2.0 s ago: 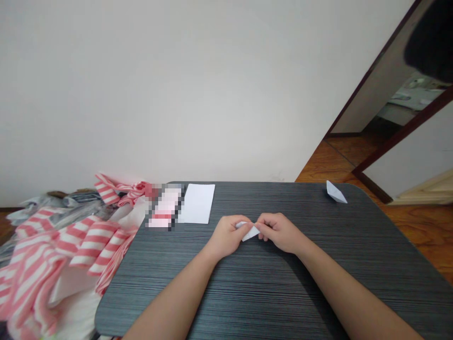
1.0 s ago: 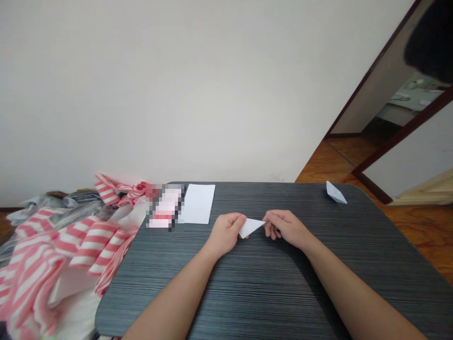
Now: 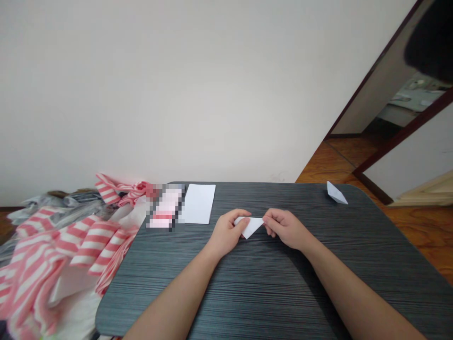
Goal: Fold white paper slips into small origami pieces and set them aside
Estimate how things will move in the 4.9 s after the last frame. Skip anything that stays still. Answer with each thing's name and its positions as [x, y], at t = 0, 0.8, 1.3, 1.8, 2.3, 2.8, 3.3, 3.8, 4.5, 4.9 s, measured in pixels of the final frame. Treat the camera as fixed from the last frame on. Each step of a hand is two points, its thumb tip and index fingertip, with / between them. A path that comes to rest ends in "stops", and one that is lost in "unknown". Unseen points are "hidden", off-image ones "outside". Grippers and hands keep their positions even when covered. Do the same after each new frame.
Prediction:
white folded paper slip: [250, 226] [254, 228] [254, 228] [258, 232] [257, 231] [258, 235] [253, 225] [252, 219] [252, 224] [250, 223]
left hand: [249, 219]/[251, 218] [256, 229]/[258, 224] [256, 230]/[259, 225] [253, 228]/[250, 226] [255, 229]/[254, 225] [255, 231]/[254, 234] [252, 224]/[252, 228] [247, 216]/[252, 222] [251, 222]/[252, 226] [250, 220]/[251, 225]
right hand: [264, 219]/[267, 228] [263, 219]/[258, 220] [263, 219]/[262, 223] [260, 220]/[260, 224] [258, 225]/[263, 231] [258, 223]/[256, 228] [260, 223]/[260, 232] [262, 217]/[264, 227] [261, 224]/[258, 226] [260, 235]/[257, 226]

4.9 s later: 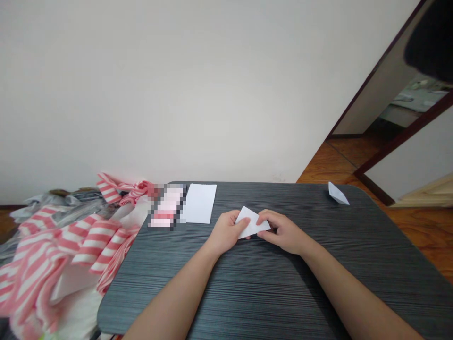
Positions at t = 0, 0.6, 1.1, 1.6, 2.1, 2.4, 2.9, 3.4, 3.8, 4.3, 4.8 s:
left hand: [251, 220]/[252, 225] [252, 222]/[253, 229] [253, 226]/[255, 219] [255, 227]/[255, 222] [255, 227]/[254, 224] [255, 226]/[255, 224] [255, 227]/[255, 230] [251, 223]/[253, 229] [250, 220]/[254, 225] [249, 217]/[252, 220] [245, 213]/[248, 216]
right hand: [260, 235]/[257, 226] [261, 225]/[260, 229] [263, 220]/[262, 223] [262, 220]/[261, 222] [258, 228]/[258, 226] [259, 226]/[262, 233] [259, 229]/[259, 233] [261, 224]/[263, 231] [264, 222]/[268, 232] [267, 218]/[271, 230] [269, 214]/[271, 227]

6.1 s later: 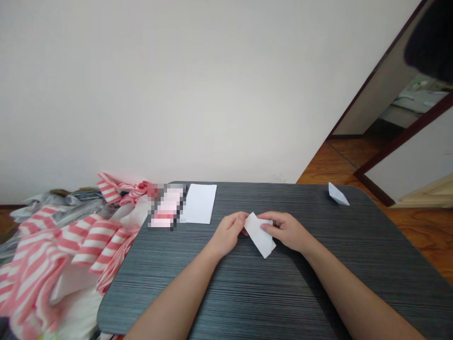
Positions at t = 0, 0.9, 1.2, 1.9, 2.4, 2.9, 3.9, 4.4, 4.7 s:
white folded paper slip: [260, 233] [256, 222] [257, 223] [254, 225] [252, 220] stops
right hand: [264, 228]/[255, 221] [264, 221]/[262, 222] [265, 220]/[262, 223] [263, 225]/[257, 217] [269, 224]/[258, 223] [265, 230]/[257, 228] [267, 233]/[260, 234] [267, 222]/[264, 226] [267, 221]/[265, 226]

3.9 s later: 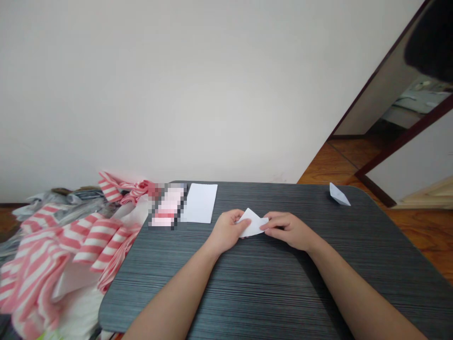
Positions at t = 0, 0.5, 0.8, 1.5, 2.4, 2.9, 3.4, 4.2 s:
white folded paper slip: [253, 223] [252, 221] [253, 221] [255, 213] [253, 215] [253, 216] [251, 216] [251, 221]
left hand: [250, 221]/[251, 222] [252, 221]/[254, 218] [252, 225]/[255, 221] [252, 223]/[250, 222] [251, 222]/[247, 210] [250, 220]/[251, 219] [250, 221]/[250, 219] [255, 227]/[254, 220]
right hand: [267, 233]/[260, 233] [267, 222]/[264, 226] [267, 221]/[265, 226] [271, 215]/[267, 220] [268, 215]/[267, 215] [272, 210]/[265, 210] [267, 217]/[265, 228] [265, 218]/[267, 229]

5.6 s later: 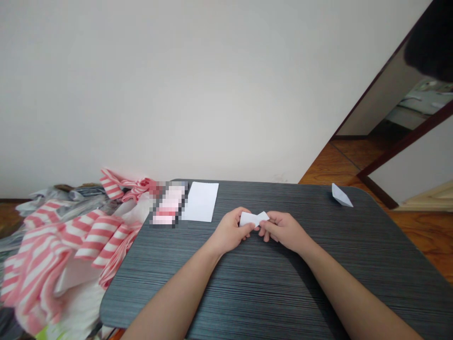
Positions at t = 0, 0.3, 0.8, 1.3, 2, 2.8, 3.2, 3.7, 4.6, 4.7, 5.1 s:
white folded paper slip: [253, 220] [254, 220] [255, 219] [256, 218] [259, 213] [262, 210] [260, 212] [257, 211] [256, 212] [256, 212] [253, 219]
left hand: [256, 226]/[254, 219] [257, 226]/[256, 219] [259, 229]/[256, 218] [257, 227]/[256, 217] [254, 222]/[253, 215] [249, 214]/[250, 212] [253, 219]/[254, 219] [251, 218]/[252, 219] [250, 217]/[254, 218] [251, 218]/[253, 215] [254, 224]/[256, 222]
right hand: [261, 221]/[262, 230] [260, 221]/[263, 230] [260, 221]/[263, 230] [260, 222]/[262, 229] [265, 216]/[267, 223] [269, 213]/[272, 221] [267, 216]/[270, 224] [272, 213]/[273, 206] [269, 214]/[268, 213] [270, 214]/[269, 215] [267, 217]/[266, 220]

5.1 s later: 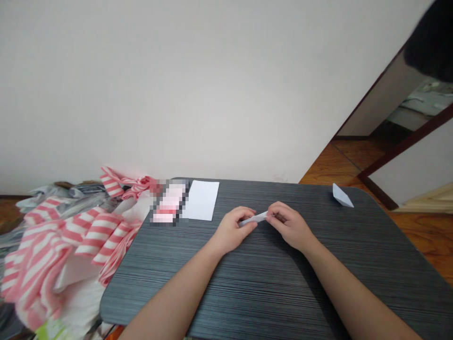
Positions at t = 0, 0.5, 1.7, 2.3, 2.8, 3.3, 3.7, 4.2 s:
white folded paper slip: [255, 218] [254, 219] [253, 215] [255, 217] [253, 220] [253, 219] [252, 223] [251, 228]
right hand: [269, 217]/[268, 220] [269, 217]/[264, 220] [267, 221]/[260, 216] [267, 218]/[265, 223] [267, 218]/[265, 225] [266, 219]/[266, 225] [266, 221]/[268, 229] [265, 221]/[261, 225]

